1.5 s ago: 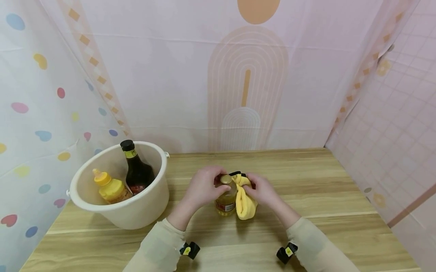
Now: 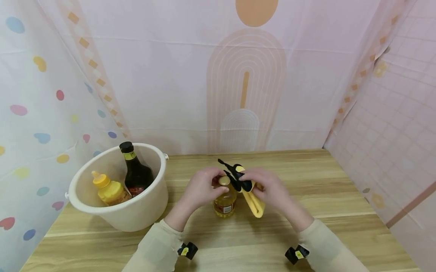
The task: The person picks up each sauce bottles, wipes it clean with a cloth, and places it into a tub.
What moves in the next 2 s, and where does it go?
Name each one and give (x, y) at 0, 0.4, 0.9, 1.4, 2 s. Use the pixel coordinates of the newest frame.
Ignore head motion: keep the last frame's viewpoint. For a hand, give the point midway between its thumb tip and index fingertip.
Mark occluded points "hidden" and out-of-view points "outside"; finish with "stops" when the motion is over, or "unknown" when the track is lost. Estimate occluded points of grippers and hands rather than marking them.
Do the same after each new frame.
yellow cloth with black trim: (250, 193) (242, 197) (243, 202) (245, 207) (244, 208)
right hand: (235, 183) (231, 193) (235, 196) (235, 201) (234, 204)

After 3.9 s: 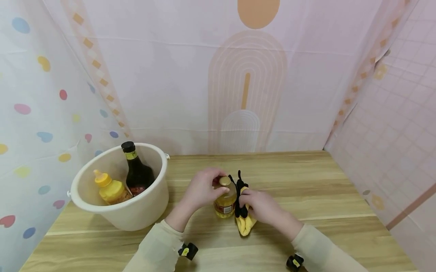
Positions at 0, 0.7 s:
yellow cloth with black trim: (243, 211) (252, 202)
right hand: (236, 206) (247, 194)

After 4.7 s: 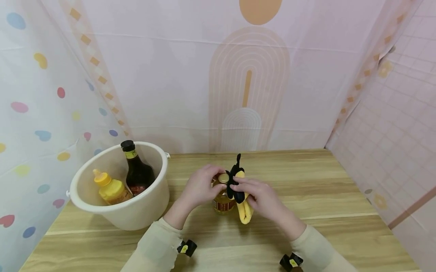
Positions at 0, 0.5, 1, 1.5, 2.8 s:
yellow cloth with black trim: (241, 196) (242, 201) (245, 210) (244, 210) (250, 187)
right hand: (231, 189) (234, 193) (234, 202) (233, 206) (247, 177)

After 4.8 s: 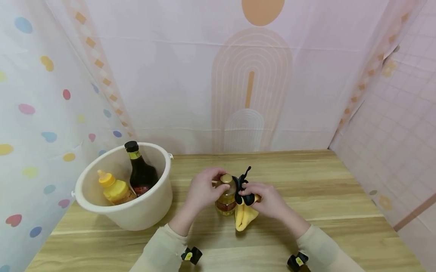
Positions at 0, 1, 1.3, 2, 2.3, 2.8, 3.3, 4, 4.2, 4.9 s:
yellow cloth with black trim: (244, 206) (244, 193) (241, 197) (244, 206) (245, 208) (244, 209) (245, 209) (251, 196) (252, 195) (253, 193)
right hand: (234, 196) (234, 185) (231, 190) (235, 197) (236, 200) (235, 205) (237, 204) (245, 188) (247, 185) (247, 183)

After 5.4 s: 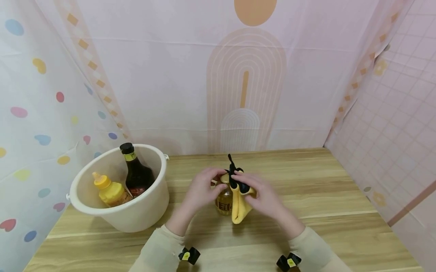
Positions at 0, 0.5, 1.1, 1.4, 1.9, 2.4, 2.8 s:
yellow cloth with black trim: (240, 196) (240, 197) (241, 198) (244, 198) (242, 201) (246, 208) (247, 212)
right hand: (229, 185) (229, 187) (231, 189) (233, 191) (234, 193) (237, 200) (238, 206)

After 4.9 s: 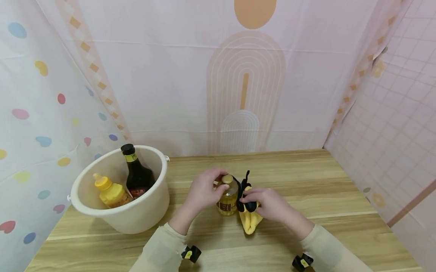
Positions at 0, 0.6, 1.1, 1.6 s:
yellow cloth with black trim: (248, 210) (247, 212) (251, 212) (266, 196)
right hand: (240, 203) (237, 208) (242, 206) (263, 188)

